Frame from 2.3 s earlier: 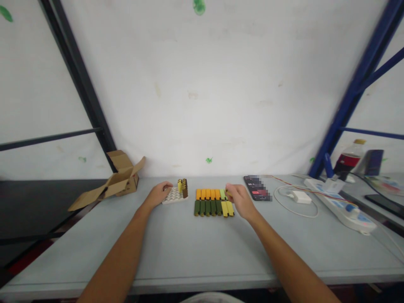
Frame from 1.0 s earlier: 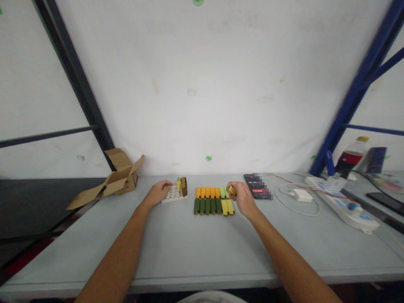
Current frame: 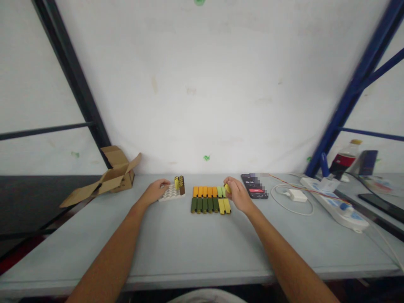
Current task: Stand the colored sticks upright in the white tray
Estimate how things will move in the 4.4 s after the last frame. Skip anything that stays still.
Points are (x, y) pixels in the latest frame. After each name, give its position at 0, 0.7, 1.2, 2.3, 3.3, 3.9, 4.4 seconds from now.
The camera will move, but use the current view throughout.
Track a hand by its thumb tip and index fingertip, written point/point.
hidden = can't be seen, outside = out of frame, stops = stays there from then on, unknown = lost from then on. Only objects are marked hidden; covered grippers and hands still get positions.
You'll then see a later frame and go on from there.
yellow lighter: (227, 189) (226, 187) (225, 187) (230, 184) (208, 191) (175, 181) (176, 183)
left hand: (171, 186)/(172, 186) (171, 186)/(172, 186) (171, 186)/(172, 185) (172, 185)/(172, 185) (206, 195)/(208, 186) (177, 182)/(174, 179) (179, 185)/(174, 180)
right hand: (229, 181)/(226, 186) (229, 183)/(230, 194) (225, 179)/(225, 192) (231, 179)/(232, 190) (207, 200)/(210, 188) (228, 181)/(231, 187) (230, 191)/(228, 194)

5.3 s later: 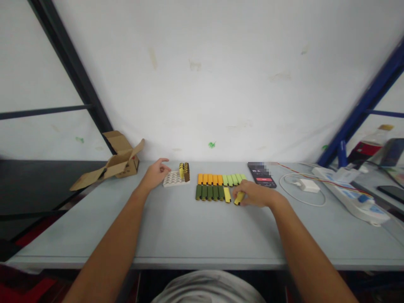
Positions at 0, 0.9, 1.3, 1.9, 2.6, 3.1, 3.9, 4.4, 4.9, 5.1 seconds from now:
yellow lighter: (239, 198) (234, 141) hidden hidden (223, 139) (199, 158) (175, 172) (179, 173) stops
left hand: (168, 171)/(170, 161) (164, 169)/(166, 164) (165, 170)/(167, 166) (166, 170)/(168, 167) (167, 170)/(168, 166) (190, 163)/(190, 157) (175, 175)/(174, 174) (179, 176)/(176, 176) (183, 173)/(179, 176) (182, 172)/(177, 176)
right hand: (243, 205)/(235, 200) (227, 140)/(227, 145) unknown

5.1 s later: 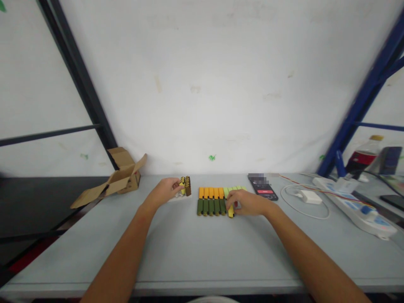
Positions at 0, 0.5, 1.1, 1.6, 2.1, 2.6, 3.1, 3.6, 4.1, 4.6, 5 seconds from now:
yellow lighter: (231, 210) (232, 213) (229, 187) (234, 186) (238, 185) (238, 185) (239, 185) (239, 185) (239, 185) (237, 186) (234, 185)
left hand: (184, 186)/(179, 191) (184, 190)/(181, 192) (167, 184)/(168, 181) (167, 183)/(167, 183) (168, 183)/(169, 184) (168, 184)/(169, 185) (169, 184)/(169, 185) (169, 185)/(169, 186) (169, 185)/(169, 186) (169, 185)/(170, 186) (166, 182)/(165, 177)
right hand: (236, 212)/(227, 213) (237, 219)/(228, 217) (228, 187)/(229, 194) (232, 179)/(239, 189) (238, 175)/(238, 189) (235, 178)/(239, 193) (239, 177)/(242, 192) (240, 180)/(240, 192) (236, 181)/(240, 194) (239, 179)/(240, 194) (236, 178)/(233, 192)

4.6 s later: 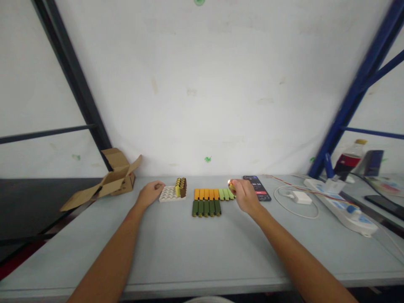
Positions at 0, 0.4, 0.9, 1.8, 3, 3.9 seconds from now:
yellow lighter: (232, 187) (229, 186) (212, 194) (176, 189) (177, 193) (177, 193)
left hand: (164, 187)/(165, 188) (161, 183)/(160, 178) (207, 200)/(209, 190) (180, 190)/(176, 189) (168, 181)/(166, 182) (172, 188)/(171, 189)
right hand: (233, 180)/(234, 194) (230, 179)/(228, 193) (213, 201)/(213, 193) (228, 193)/(220, 184) (226, 210)/(215, 211) (224, 216)/(220, 212)

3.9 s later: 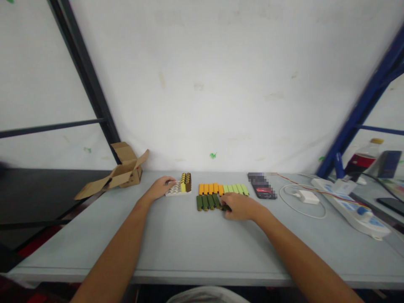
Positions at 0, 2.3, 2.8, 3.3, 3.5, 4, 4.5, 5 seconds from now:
dark green lighter: (226, 207) (235, 184) (234, 185) (233, 185) (232, 186) (218, 196) (167, 163) (177, 178)
left hand: (177, 182)/(176, 183) (178, 182)/(177, 183) (178, 182)/(177, 183) (175, 179)/(175, 178) (171, 169)/(173, 168) (217, 200)/(217, 194) (168, 164)/(164, 164) (178, 177)/(177, 175)
right hand: (228, 212)/(224, 208) (233, 176)/(234, 190) unknown

